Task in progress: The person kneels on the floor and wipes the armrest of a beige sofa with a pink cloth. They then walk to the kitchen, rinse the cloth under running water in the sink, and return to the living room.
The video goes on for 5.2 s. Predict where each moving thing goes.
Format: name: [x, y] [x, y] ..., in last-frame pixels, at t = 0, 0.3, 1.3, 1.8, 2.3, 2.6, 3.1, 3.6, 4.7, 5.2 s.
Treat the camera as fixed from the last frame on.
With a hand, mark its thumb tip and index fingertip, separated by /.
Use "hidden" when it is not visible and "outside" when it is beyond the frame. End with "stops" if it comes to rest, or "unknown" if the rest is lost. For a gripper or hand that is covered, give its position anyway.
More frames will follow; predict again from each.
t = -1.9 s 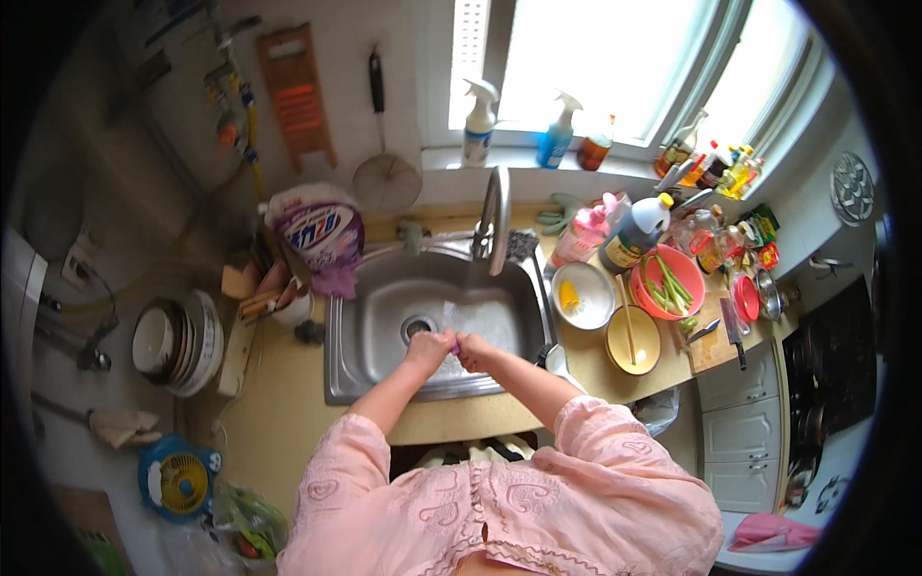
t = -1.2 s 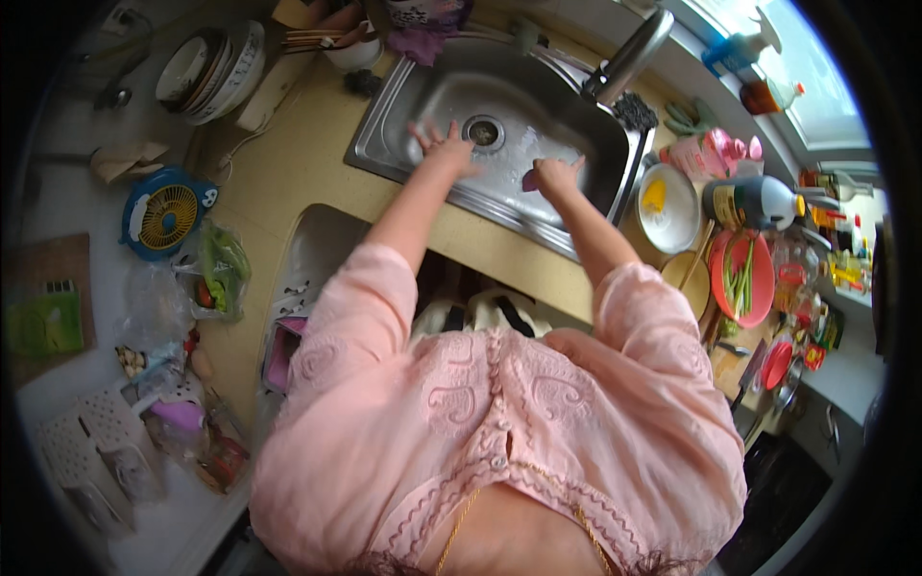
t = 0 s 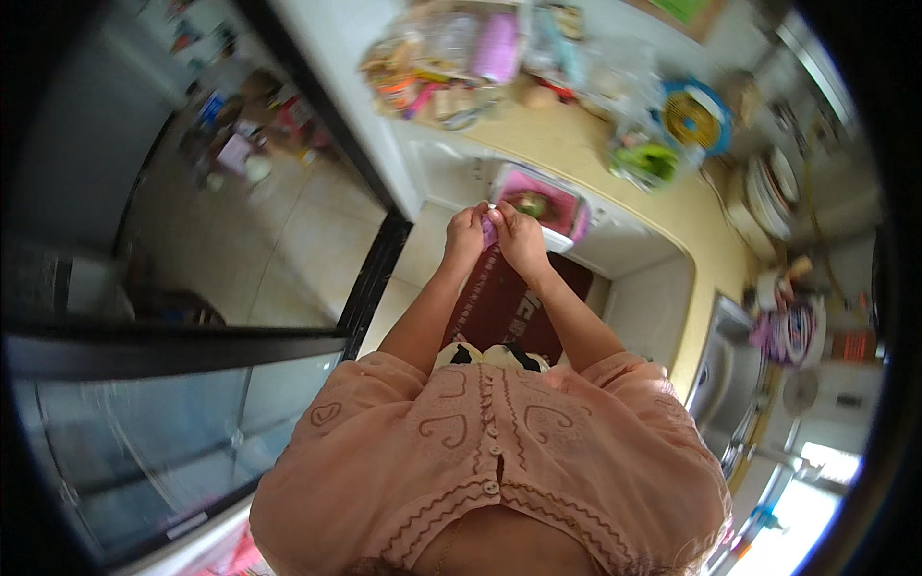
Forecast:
pink cloth: [488, 229] [339, 216] [165, 208] [143, 187] [111, 207] [116, 200] [109, 182] [101, 179] [115, 131] [131, 105]
left hand: [478, 203]/[483, 214] [314, 202]/[337, 209] [142, 224]/[145, 217] [126, 194]/[130, 194] [110, 218]/[109, 217] [108, 213]/[109, 213] [108, 182]/[108, 183] [98, 180]/[98, 178] [113, 130]/[115, 130] [127, 105]/[129, 105]
right hand: [491, 214]/[496, 217] [348, 197]/[347, 199] [179, 181]/[177, 188] [139, 175]/[143, 177] [111, 192]/[110, 197] [114, 191]/[115, 194] [103, 172]/[107, 181] [100, 155]/[98, 168] [112, 127]/[114, 131] [131, 101]/[132, 103]

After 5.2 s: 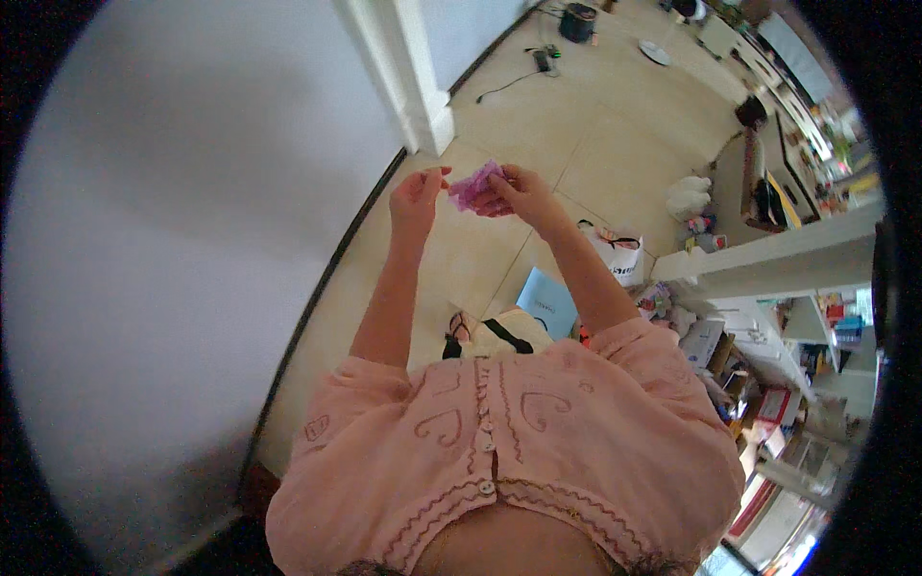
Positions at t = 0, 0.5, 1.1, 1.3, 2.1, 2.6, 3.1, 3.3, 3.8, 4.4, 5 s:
pink cloth: [475, 189] [586, 97] [643, 49] [655, 40] [721, 50] [742, 55] [763, 71] [766, 70] [762, 49] [758, 37] [758, 34]
left hand: [438, 172]/[446, 176] [572, 70]/[569, 73] [630, 29]/[627, 30] [657, 19]/[655, 20] [720, 35]/[716, 34] [750, 45]/[746, 43] [766, 75]/[762, 73] [763, 74]/[760, 73] [763, 46]/[762, 48] [751, 29]/[749, 29] [750, 27]/[754, 31]
right hand: [490, 177]/[482, 183] [595, 91]/[590, 92] [648, 47]/[645, 51] [664, 42]/[661, 45] [725, 51]/[723, 53] [746, 55]/[744, 57] [766, 73]/[764, 74] [769, 72]/[767, 73] [766, 51]/[765, 52] [762, 36]/[761, 37] [759, 28]/[756, 25]

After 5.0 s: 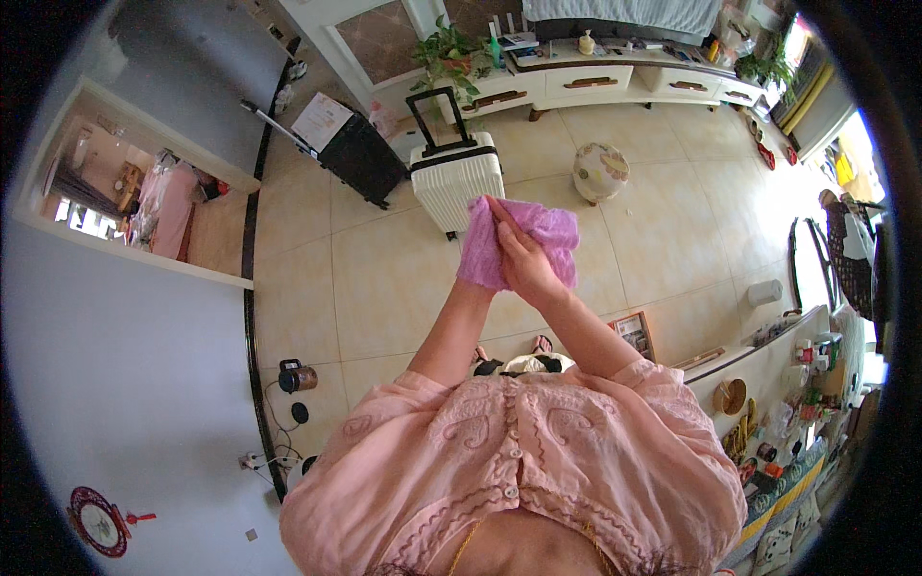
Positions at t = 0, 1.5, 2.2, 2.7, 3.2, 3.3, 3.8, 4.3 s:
pink cloth: [521, 240] [457, 266] [450, 207] [506, 215] [525, 224] [532, 224] [482, 171] [450, 130]
left hand: [478, 210]/[501, 198] [420, 219]/[455, 245] [460, 224]/[460, 202] [512, 220]/[522, 203] [501, 195]/[507, 199] [507, 194]/[511, 198] [476, 141]/[477, 144] [435, 148]/[432, 142]
right hand: [502, 224]/[487, 203] [428, 287]/[421, 237] [463, 229]/[456, 215] [521, 203]/[501, 195] [549, 236]/[551, 233] [553, 218]/[561, 217] [485, 150]/[485, 136] [475, 119]/[477, 113]

